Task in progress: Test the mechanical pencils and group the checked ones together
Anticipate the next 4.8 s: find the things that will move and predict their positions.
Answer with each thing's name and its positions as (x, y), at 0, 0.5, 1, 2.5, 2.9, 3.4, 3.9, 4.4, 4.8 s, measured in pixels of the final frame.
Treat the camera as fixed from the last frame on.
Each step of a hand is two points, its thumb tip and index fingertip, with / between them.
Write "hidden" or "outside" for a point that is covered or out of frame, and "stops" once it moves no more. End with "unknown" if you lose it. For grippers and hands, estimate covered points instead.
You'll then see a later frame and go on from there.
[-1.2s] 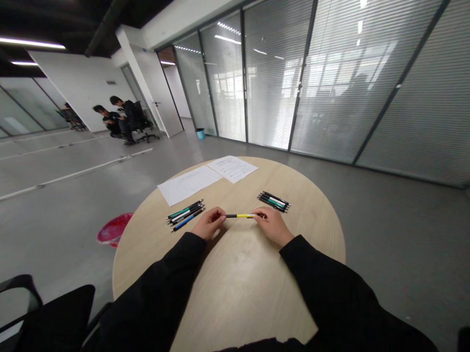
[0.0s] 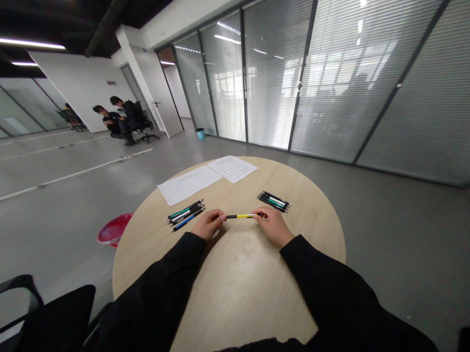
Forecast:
right hand: (255, 216)/(251, 216) (255, 216)/(251, 216) (257, 214)/(255, 210) (260, 210)/(258, 210) (260, 210)/(259, 210) (260, 209)/(259, 212) stops

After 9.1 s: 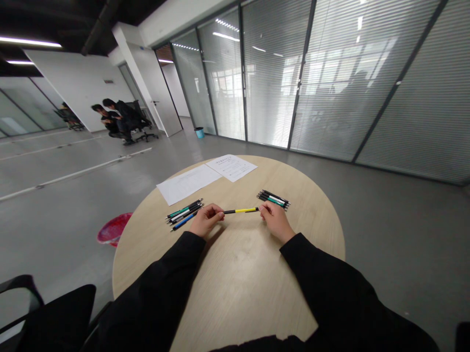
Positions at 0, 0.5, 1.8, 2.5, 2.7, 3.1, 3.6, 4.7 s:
yellow and black mechanical pencil: (241, 210) (240, 212) (260, 209) (271, 206) stops
right hand: (261, 207)/(262, 215) (260, 209)/(261, 217) (272, 215)/(273, 217) (282, 212)/(284, 212) (284, 212)/(285, 213) (285, 211)/(286, 214) (285, 212)/(286, 213) (278, 215)/(279, 219)

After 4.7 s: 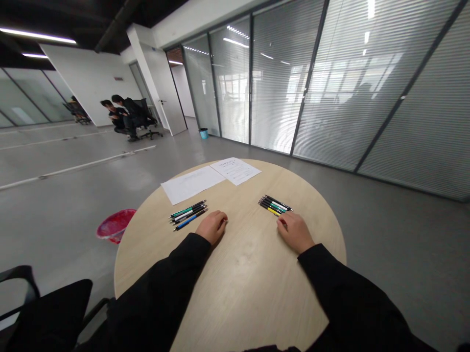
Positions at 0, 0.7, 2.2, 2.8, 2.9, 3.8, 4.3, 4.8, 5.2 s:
blue and black mechanical pencil: (190, 219) hidden (192, 219) (226, 222) (225, 222) (239, 219) (242, 216) stops
left hand: (225, 221)/(227, 223) (203, 212)/(200, 209) (201, 212)/(202, 213) (232, 224)/(237, 225) (233, 224)/(239, 225) (232, 219)/(228, 218) (228, 218)/(228, 216) stops
right hand: (280, 221)/(280, 225) (273, 225)/(274, 230) (272, 227)/(273, 232) (260, 232)/(254, 226) (256, 232)/(249, 221) (249, 221)/(247, 220) (258, 217)/(253, 215) (261, 216)/(256, 212) (262, 215)/(259, 212)

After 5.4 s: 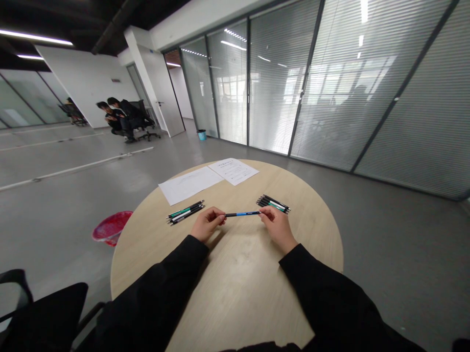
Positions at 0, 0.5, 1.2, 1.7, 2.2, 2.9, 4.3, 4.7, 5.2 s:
right hand: (261, 214)/(259, 213) (261, 214)/(259, 213) (261, 214)/(260, 214) (261, 214)/(260, 214) (262, 214)/(260, 216) (261, 214)/(260, 217) (261, 214)/(262, 220) stops

